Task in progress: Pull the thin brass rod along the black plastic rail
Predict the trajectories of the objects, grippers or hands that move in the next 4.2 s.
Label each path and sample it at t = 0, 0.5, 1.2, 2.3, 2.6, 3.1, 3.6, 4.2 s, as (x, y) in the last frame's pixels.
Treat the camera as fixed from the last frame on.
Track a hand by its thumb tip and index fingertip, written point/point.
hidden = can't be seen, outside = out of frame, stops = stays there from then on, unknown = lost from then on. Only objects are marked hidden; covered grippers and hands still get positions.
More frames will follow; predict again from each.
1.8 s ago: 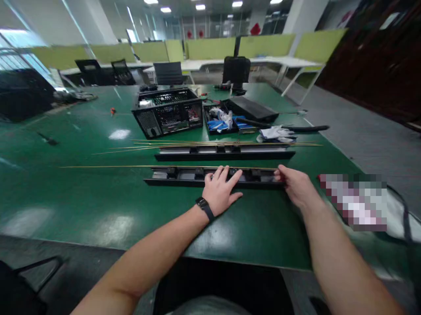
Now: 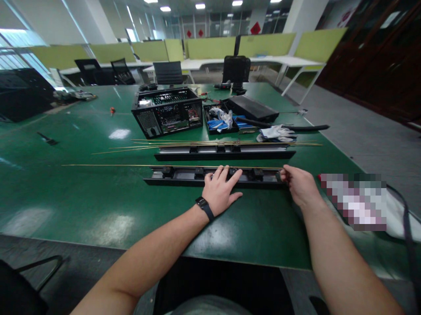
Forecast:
left hand: (239, 192)/(240, 171) (240, 192)/(240, 171) (240, 192)/(240, 171) (239, 194)/(240, 171) (229, 199)/(229, 175) (189, 187)/(182, 171) (194, 189)/(186, 172) (194, 195)/(190, 178)
right hand: (279, 163)/(283, 171) (290, 165)/(294, 170) (272, 163)/(275, 171) (271, 163)/(270, 172) stops

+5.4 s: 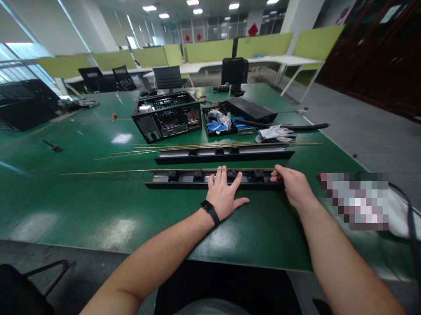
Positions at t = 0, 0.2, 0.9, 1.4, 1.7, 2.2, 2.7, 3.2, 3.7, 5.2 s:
thin brass rod: (171, 171) (180, 171) (170, 171) (192, 170) (185, 170) (171, 170) (188, 170) (170, 170) (194, 169) (196, 170)
right hand: (271, 163)/(273, 172) (284, 162)/(288, 171) (269, 164)/(270, 175) (305, 169)/(306, 171) (290, 164)/(292, 171) (270, 163)/(271, 172) (294, 163)/(296, 170) (267, 162)/(272, 173) (304, 168)/(305, 171) (304, 169)/(302, 171)

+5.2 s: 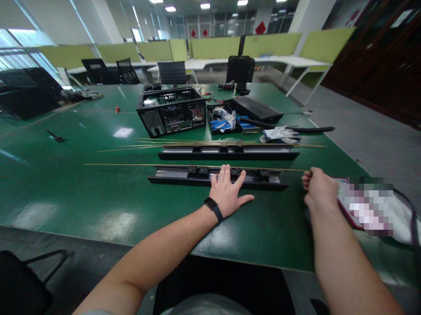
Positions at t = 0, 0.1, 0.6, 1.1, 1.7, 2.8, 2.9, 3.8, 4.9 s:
thin brass rod: (199, 166) (191, 165) (173, 165) (198, 166) (171, 165) (181, 165) (174, 166) (201, 166) (173, 167)
right hand: (308, 170)/(307, 172) (297, 165)/(297, 171) (273, 164)/(273, 174) (309, 169)/(310, 173) (272, 163)/(271, 175) (284, 161)/(284, 172) (274, 163)/(276, 174) (314, 170)/(316, 173) (278, 163)/(278, 174)

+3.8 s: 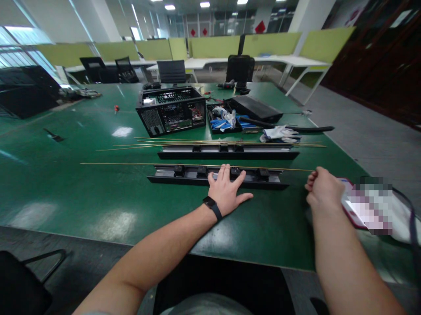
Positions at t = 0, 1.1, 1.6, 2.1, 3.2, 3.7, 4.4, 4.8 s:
thin brass rod: (201, 165) (173, 166) (186, 167) (204, 167) (195, 167) (194, 166) (180, 166) (197, 166)
right hand: (314, 170)/(317, 172) (278, 162)/(278, 173) (295, 164)/(299, 171) (317, 171)/(320, 174) (307, 168)/(310, 172) (305, 168)/(307, 172) (284, 161)/(285, 171) (312, 170)/(313, 173)

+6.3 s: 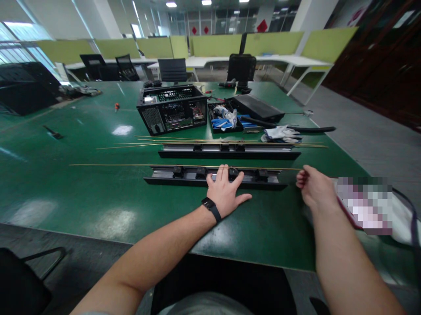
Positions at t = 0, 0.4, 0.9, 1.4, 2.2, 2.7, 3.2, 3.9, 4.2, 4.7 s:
thin brass rod: (189, 166) (167, 165) (171, 166) (193, 166) (208, 166) (219, 167) (228, 167) (241, 168) (248, 168) (257, 168)
right hand: (299, 164)/(303, 171) (269, 162)/(273, 176) (273, 161)/(276, 172) (307, 169)/(305, 171) unknown

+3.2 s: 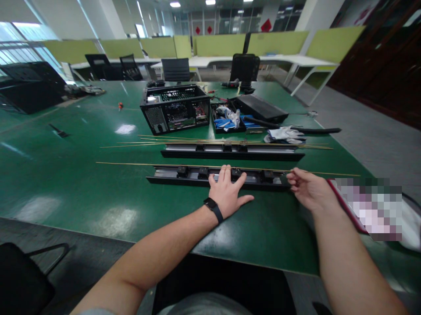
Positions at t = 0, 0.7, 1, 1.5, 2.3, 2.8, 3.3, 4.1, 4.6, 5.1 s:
thin brass rod: (231, 168) (244, 168) (250, 168) (260, 169) (269, 169) (275, 171) (278, 171) (251, 169) (234, 168) (226, 167)

